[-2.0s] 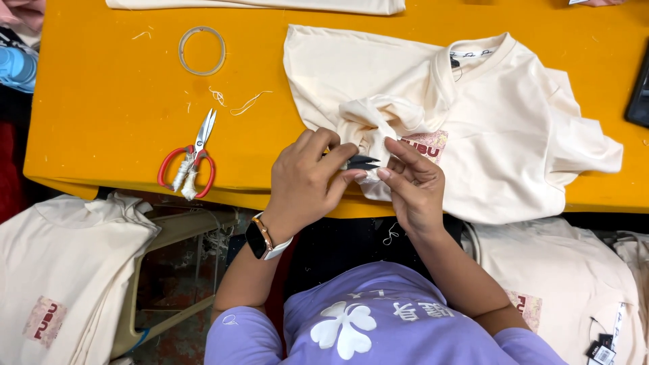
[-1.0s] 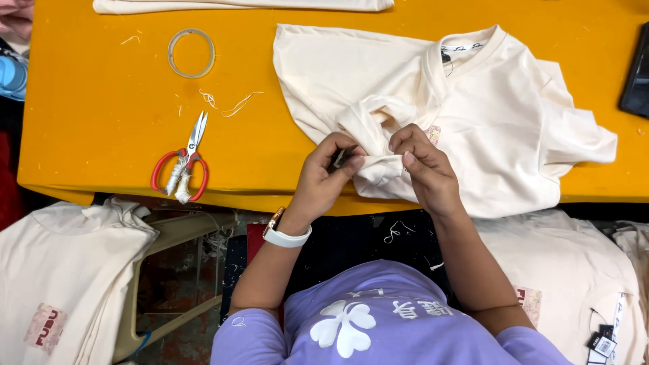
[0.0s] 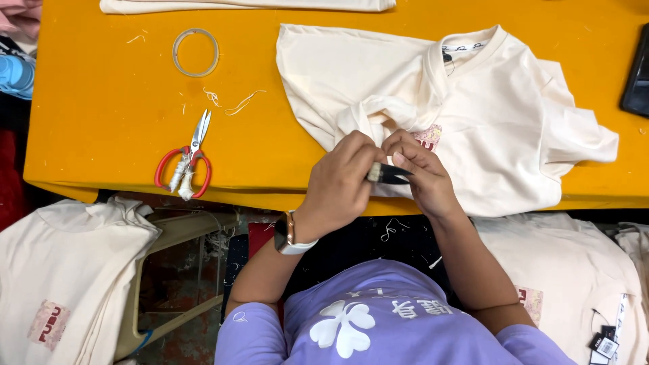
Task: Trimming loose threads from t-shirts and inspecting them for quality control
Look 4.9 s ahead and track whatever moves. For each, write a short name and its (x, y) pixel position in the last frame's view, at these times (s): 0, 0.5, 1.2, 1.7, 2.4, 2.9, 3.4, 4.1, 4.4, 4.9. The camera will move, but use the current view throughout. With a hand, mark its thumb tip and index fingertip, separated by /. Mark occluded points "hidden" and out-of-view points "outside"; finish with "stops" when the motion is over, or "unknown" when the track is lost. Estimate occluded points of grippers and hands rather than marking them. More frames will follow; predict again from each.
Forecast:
cream FUBU t-shirt: (450, 122) (450, 122) (449, 120) (449, 118) (421, 123) (522, 140) (417, 85) (419, 87) (420, 87) (437, 86)
small black thread snips: (381, 173) (366, 167) (370, 159) (371, 158) (209, 121) (211, 120) (214, 119) (360, 192) (358, 194) (356, 208)
left hand: (364, 173)/(383, 162) (366, 170)/(382, 163) (377, 168)/(368, 148) (377, 171)/(369, 146) (224, 121)/(220, 120) unknown
right hand: (399, 153)/(396, 171) (400, 154)/(395, 170) (407, 148)/(403, 163) (409, 150)/(405, 164) (574, 189)/(581, 194) outside (517, 143)/(514, 129) (378, 190)/(382, 192) (383, 192)/(387, 194) (534, 121)/(508, 114)

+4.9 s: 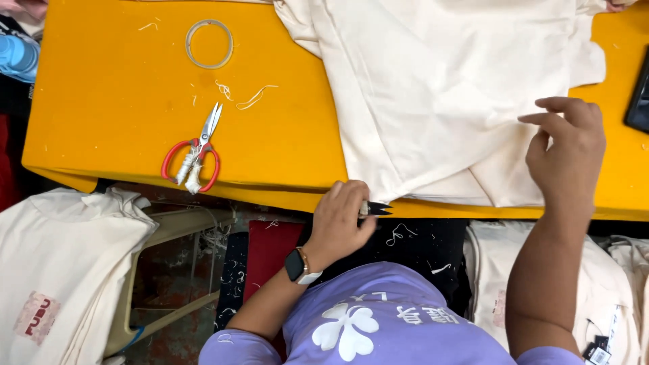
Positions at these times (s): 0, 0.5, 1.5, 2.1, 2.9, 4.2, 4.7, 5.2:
cream FUBU t-shirt: (456, 91) (455, 89) (417, 93) (411, 97) (434, 75) (446, 70) (431, 97) (443, 104)
small black thread snips: (369, 208) (356, 105) (201, 157) (215, 164) (212, 142) (287, 162) (283, 176) (286, 176)
left hand: (368, 215)/(364, 199) (352, 108)/(347, 117) (210, 141)/(195, 134) (227, 152)/(214, 147) (208, 133)/(212, 109) (303, 159)/(277, 120) (297, 178)/(312, 150) (306, 170)/(288, 159)
right hand: (547, 130)/(523, 122) (369, 94)/(368, 90) (554, 189)/(580, 183) (530, 201)/(537, 187) (598, 198)/(594, 184) unknown

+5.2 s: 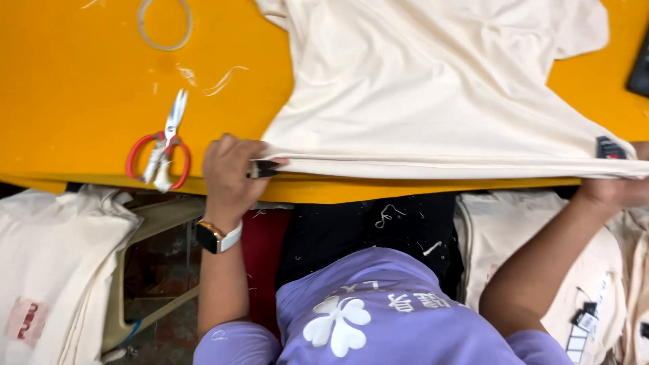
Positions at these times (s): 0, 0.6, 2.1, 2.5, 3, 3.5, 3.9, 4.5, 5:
cream FUBU t-shirt: (431, 76) (425, 80) (435, 39) (435, 35) stops
small black thread snips: (259, 168) (217, 143) (267, 121) stops
red-handled scissors: (166, 142) (166, 142) (208, 142) (386, 180) (400, 184) (400, 180) (408, 172) (411, 171) (346, 119)
left hand: (283, 158)/(263, 147) (235, 139)/(224, 131) (231, 152)/(211, 134) (390, 207)/(391, 174) (387, 209)/(400, 179) (388, 202)/(398, 175) (396, 199)/(405, 164) (395, 196)/(403, 165) (355, 144)/(352, 115)
right hand: outside outside (446, 157)/(476, 121) (446, 158)/(476, 122) (436, 164)/(485, 117) (440, 158)/(470, 121) (434, 161)/(471, 123) (430, 163)/(466, 125) (449, 169)/(466, 134)

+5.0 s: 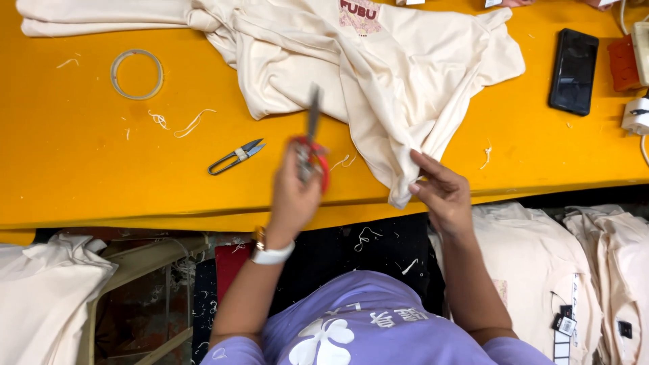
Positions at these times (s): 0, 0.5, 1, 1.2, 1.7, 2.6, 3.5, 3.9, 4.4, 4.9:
cream FUBU t-shirt: (377, 73) (377, 72) (364, 74) (403, 44) (373, 49) (374, 61) (372, 76) stops
red-handled scissors: (308, 149) (244, 19) (218, 118) (284, 116) (315, 145) (335, 178) (326, 197) (344, 211) stops
left hand: (319, 171)/(314, 145) (247, 28)/(239, 19) (211, 144)/(220, 113) (310, 150)/(302, 118) (335, 159)/(323, 146) (357, 189)/(344, 180) (333, 215)/(332, 191) (339, 236)/(340, 208) (340, 229)/(341, 200) (339, 234)/(342, 211)
right hand: (410, 188)/(420, 155) (438, 162)/(440, 163) (450, 138)/(436, 121) outside (383, 146)/(391, 141) (377, 177)/(388, 140) (369, 191)/(378, 151) (380, 191)/(395, 156) (375, 191)/(396, 153) (382, 186)/(400, 158)

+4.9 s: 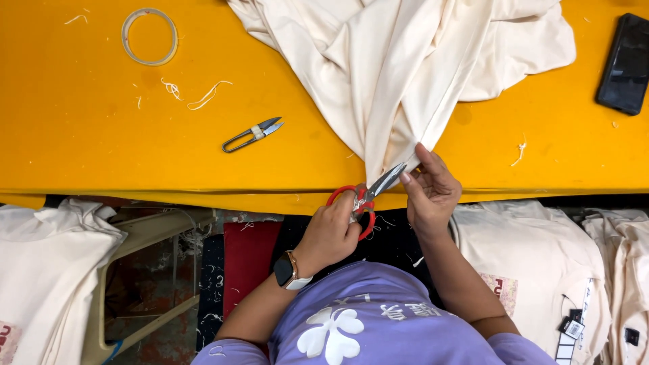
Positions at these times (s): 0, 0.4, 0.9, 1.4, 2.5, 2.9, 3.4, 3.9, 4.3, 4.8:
left hand: (354, 224)/(358, 201) (357, 222)/(362, 197) (360, 223)/(365, 196) (363, 225)/(366, 195) (359, 225)/(362, 201) (359, 222)/(364, 193) (359, 223)/(365, 197) (361, 225)/(368, 202) (365, 225)/(370, 199) (367, 227)/(369, 200)

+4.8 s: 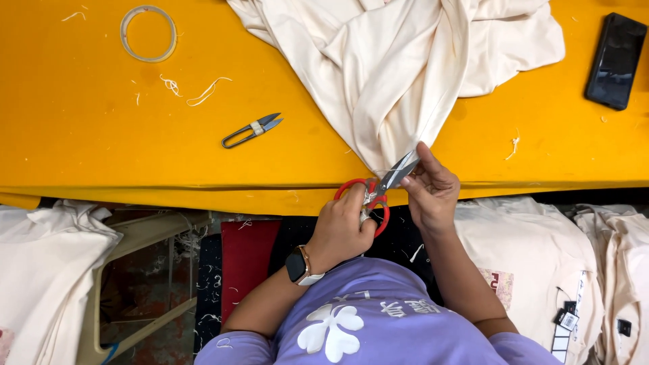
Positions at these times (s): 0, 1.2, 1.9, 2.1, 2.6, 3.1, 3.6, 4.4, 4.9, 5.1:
right hand: (400, 181)/(422, 149) (400, 180)/(423, 147) (403, 182)/(429, 150) (413, 178)/(430, 154) (405, 182)/(432, 148) (403, 181)/(431, 146) (413, 172)/(428, 150) (402, 177)/(426, 145) (406, 175)/(427, 146) (402, 179)/(428, 145)

